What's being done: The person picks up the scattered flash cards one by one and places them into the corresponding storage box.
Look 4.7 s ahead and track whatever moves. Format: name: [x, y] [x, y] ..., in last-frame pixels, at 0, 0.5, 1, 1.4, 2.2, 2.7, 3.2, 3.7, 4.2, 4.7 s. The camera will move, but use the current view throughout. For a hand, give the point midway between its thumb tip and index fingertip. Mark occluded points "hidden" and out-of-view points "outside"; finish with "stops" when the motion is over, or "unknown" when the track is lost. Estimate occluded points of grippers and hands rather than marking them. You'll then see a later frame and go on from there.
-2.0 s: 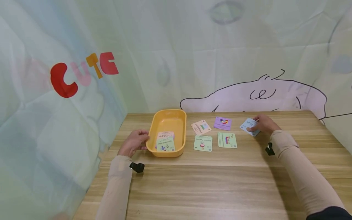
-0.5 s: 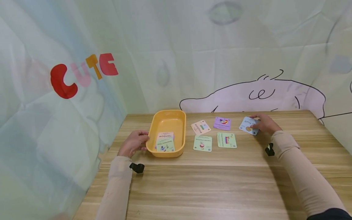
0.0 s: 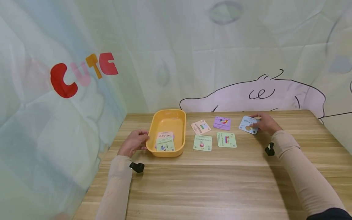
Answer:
light blue kiwi fruit flash card: [249, 125] [250, 124] [251, 123] [250, 123] [249, 121] [248, 121] [247, 120] [245, 119] [242, 119] [239, 119]
right hand: [242, 122] [244, 121] [244, 120] [243, 119] [243, 118] [241, 117] [240, 116] [238, 116] [236, 115] [233, 115]

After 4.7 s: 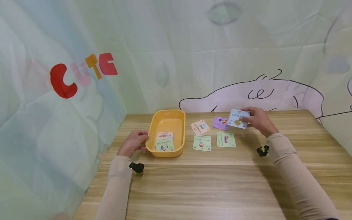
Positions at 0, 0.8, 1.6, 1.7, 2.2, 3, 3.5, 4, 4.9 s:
light blue kiwi fruit flash card: [238, 119] [235, 118] [229, 118] [229, 118] [225, 118] [219, 118] [215, 118] [211, 118] [202, 119]
right hand: [232, 115] [228, 114] [223, 114] [222, 114] [218, 114] [213, 114] [209, 114] [205, 114] [195, 115]

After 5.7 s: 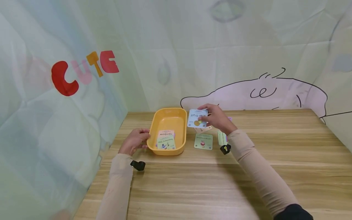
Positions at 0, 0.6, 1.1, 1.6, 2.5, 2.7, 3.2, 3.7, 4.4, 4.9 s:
light blue kiwi fruit flash card: [197, 119] [194, 119] [190, 120] [185, 122] [180, 125] [179, 125] [175, 127] [174, 128] stops
right hand: [191, 114] [187, 115] [184, 116] [179, 118] [173, 120] [172, 121] [169, 122] [168, 123] stops

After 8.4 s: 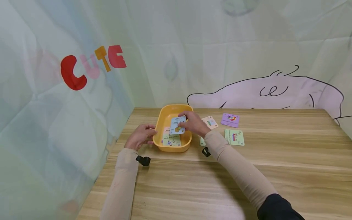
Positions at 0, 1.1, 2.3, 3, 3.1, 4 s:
light blue kiwi fruit flash card: [177, 125] [177, 126] [171, 139] stops
right hand: [172, 121] [172, 121] [172, 120] [188, 117] [191, 117] [219, 122]

